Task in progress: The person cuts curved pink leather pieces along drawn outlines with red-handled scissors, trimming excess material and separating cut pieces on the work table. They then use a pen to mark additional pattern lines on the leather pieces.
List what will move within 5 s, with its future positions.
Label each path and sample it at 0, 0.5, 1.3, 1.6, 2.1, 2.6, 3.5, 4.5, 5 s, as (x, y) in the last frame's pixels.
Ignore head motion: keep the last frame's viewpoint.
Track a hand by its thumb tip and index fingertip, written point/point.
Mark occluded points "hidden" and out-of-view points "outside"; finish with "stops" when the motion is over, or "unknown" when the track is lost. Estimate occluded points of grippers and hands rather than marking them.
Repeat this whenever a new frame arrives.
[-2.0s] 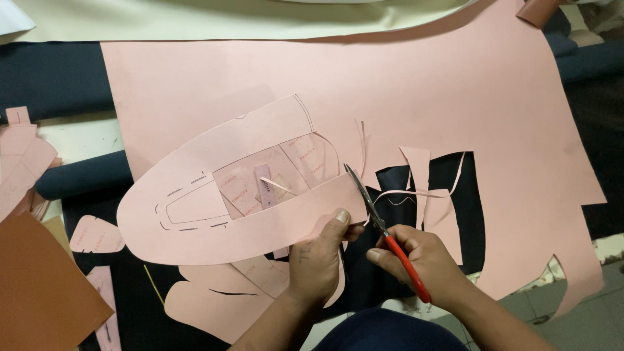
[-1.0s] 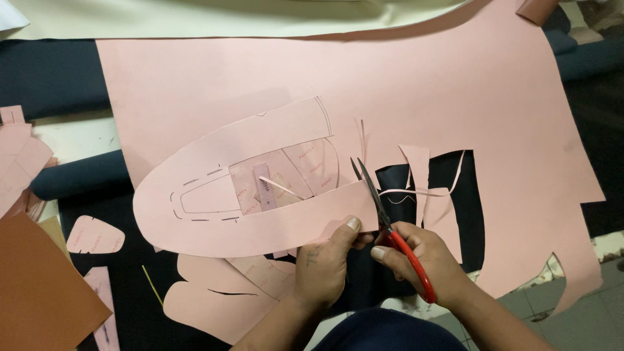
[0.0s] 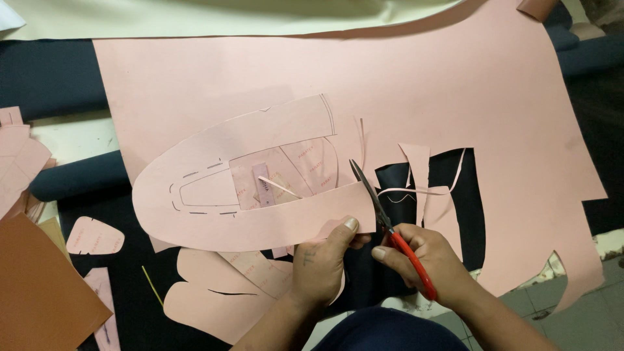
red-handled scissors: (387, 225) (418, 209) (465, 204) (470, 199) (390, 247) (392, 248) (392, 248) (397, 249) (401, 249)
U-shaped pink leather piece: (213, 190) (220, 204) (309, 300) (313, 279) (303, 314) stops
left hand: (350, 225)/(363, 229) (360, 230)/(371, 237) (299, 181)/(304, 177) (291, 187)/(297, 181) (337, 218)/(346, 218) (344, 223)/(353, 224) (344, 224)/(349, 227) (355, 231)/(344, 236) (357, 235)/(363, 239)
right hand: (377, 252)/(386, 256) (387, 246)/(387, 225) (436, 239)/(422, 220) (437, 215)/(438, 213) (384, 272)/(377, 259) (386, 274)/(383, 264) (388, 274)/(387, 263) (393, 273)/(391, 267) (399, 277)/(401, 269)

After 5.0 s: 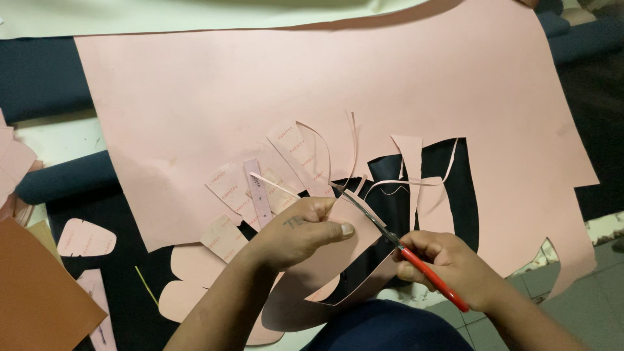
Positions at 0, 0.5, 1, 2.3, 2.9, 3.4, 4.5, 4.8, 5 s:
red-handled scissors: (395, 241) (399, 240) (399, 240) (469, 201) (450, 189) (447, 189) (447, 181) stops
U-shaped pink leather piece: (297, 308) (297, 307) (301, 308) (329, 281) (367, 256) (364, 260) (360, 253) stops
left hand: (350, 229)/(356, 232) (351, 231)/(356, 234) (359, 238)/(364, 240) (310, 167)/(297, 147) (345, 190)/(358, 170) (366, 215)/(375, 194) (359, 201)/(374, 200) stops
right hand: (393, 269)/(396, 261) (400, 268)/(404, 258) (398, 264)/(401, 257) (429, 222)/(438, 201) (404, 224)/(405, 196) (395, 217)/(404, 209) (394, 205)/(403, 192) stops

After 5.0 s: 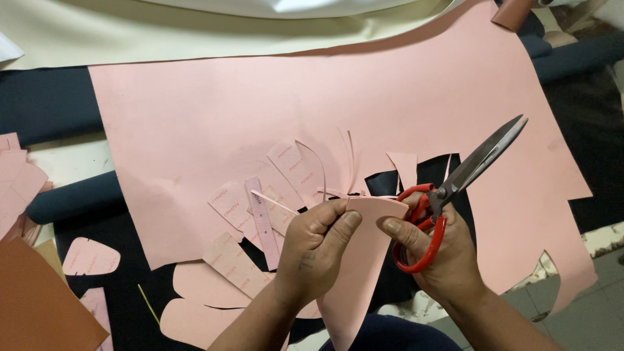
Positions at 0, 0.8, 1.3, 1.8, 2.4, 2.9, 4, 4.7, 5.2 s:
red-handled scissors: (440, 196) (436, 198) (432, 198) (450, 194) (438, 224) (453, 206) (446, 218) (416, 260) (416, 260)
U-shaped pink leather piece: (359, 268) (357, 269) (355, 273) (309, 228) (365, 268) (356, 278) (357, 285) (341, 287) (340, 288)
left hand: (356, 216)/(372, 213) (356, 217)/(368, 216) (364, 223)/(365, 225) (381, 258)/(387, 229) (378, 249)/(378, 243) (355, 240)/(362, 238) (362, 249)/(368, 246) (349, 249)/(360, 249) (350, 251)/(358, 249)
right hand: (390, 219)/(400, 207) (389, 221)/(398, 207) (389, 223)/(403, 210) (398, 225)/(404, 213) (395, 247)/(402, 237) (399, 235)/(408, 222) (403, 251)/(415, 234) (404, 306)/(430, 266) (403, 307)/(435, 273)

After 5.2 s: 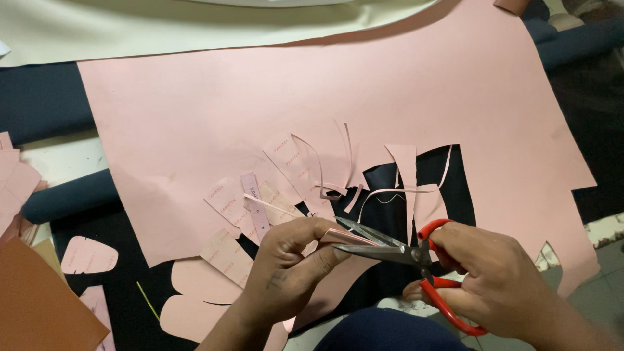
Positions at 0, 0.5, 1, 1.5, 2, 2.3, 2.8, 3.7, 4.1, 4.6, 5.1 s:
red-handled scissors: (414, 254) (413, 254) (413, 260) (413, 261) (411, 261) (411, 264) (428, 260) (418, 276) (414, 277) (415, 273) (402, 249)
U-shaped pink leather piece: (336, 285) (336, 284) (342, 285) (340, 283) (341, 282) (341, 283) (333, 294) (337, 310) (329, 301) (332, 302) (337, 312)
left hand: (346, 247)/(354, 246) (348, 251)/(356, 248) (345, 265)/(364, 254) (350, 263)/(362, 251) (344, 264)/(362, 249) (346, 264)/(360, 254) (349, 260)/(354, 257) (358, 271)/(345, 279) (346, 259)/(355, 252) (347, 259)/(352, 257) (340, 273)/(367, 209)
right hand: (401, 302)/(434, 267) (408, 297)/(433, 264) (400, 303)/(432, 268) (404, 306)/(433, 274) (399, 302)/(429, 271) (403, 304)/(432, 277) (416, 293)/(414, 268) (417, 314)/(441, 302) (411, 312)/(415, 287) (409, 307)/(420, 292) (386, 292)/(376, 271)

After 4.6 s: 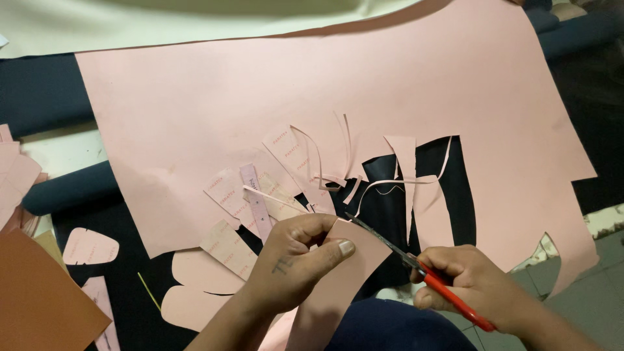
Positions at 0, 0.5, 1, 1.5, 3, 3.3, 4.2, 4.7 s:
red-handled scissors: (414, 263) (402, 239) (410, 233) (443, 180) (362, 157) (361, 160) (435, 119) (392, 124)
U-shaped pink leather piece: (331, 291) (336, 298) (377, 261) (412, 263) (351, 218) (349, 221) (385, 266) (370, 253)
left hand: (346, 248)/(351, 247) (339, 259)/(366, 197) (373, 271)/(335, 200) (446, 300)/(405, 221) (323, 202)/(325, 184) (316, 206)/(318, 189) (313, 217)/(260, 213) (318, 233)/(308, 226)
right hand: (408, 297)/(419, 282) (385, 281)/(376, 261) (389, 267)/(383, 239) (405, 224)/(386, 218) (346, 180)/(337, 181) (345, 185)/(336, 185) (404, 167)/(392, 157) (366, 150)/(382, 142)

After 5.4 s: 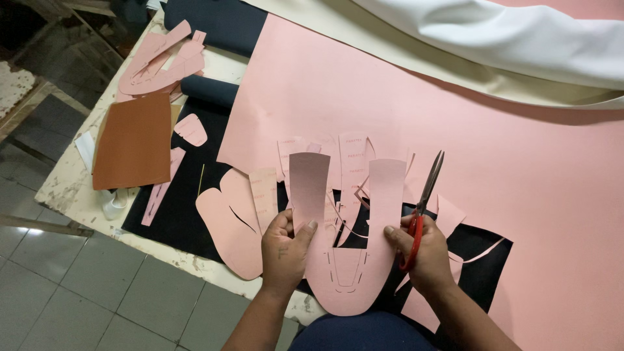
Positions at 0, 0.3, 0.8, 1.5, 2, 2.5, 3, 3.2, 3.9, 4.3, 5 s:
red-handled scissors: (417, 214) (418, 215) (407, 209) (409, 206) (461, 201) (406, 215) (380, 248) (381, 247) (404, 219) (400, 225) (412, 225)
U-shaped pink leather piece: (345, 268) (342, 267) (339, 276) (336, 276) (356, 228) (314, 145) (260, 134) (260, 138) (306, 146) (313, 141) (329, 162)
left hand: (313, 224)/(310, 215) (310, 219)/(304, 203) (352, 192)/(354, 177) (301, 201)/(341, 179) (256, 192)/(287, 207) (343, 231)/(344, 202) (334, 212)/(329, 185) (329, 209)/(328, 182) (331, 218)/(354, 208) (318, 217)/(347, 214) (354, 251)/(368, 241)
right hand: (390, 226)/(399, 225) (391, 228)/(398, 223) (391, 218)/(379, 218) (389, 214)/(376, 209) (411, 211)/(411, 200) (382, 236)/(400, 200) (383, 274)/(370, 260) (384, 270)/(369, 260) (383, 246)/(380, 233) (375, 250)/(375, 238) (379, 248)/(386, 235)

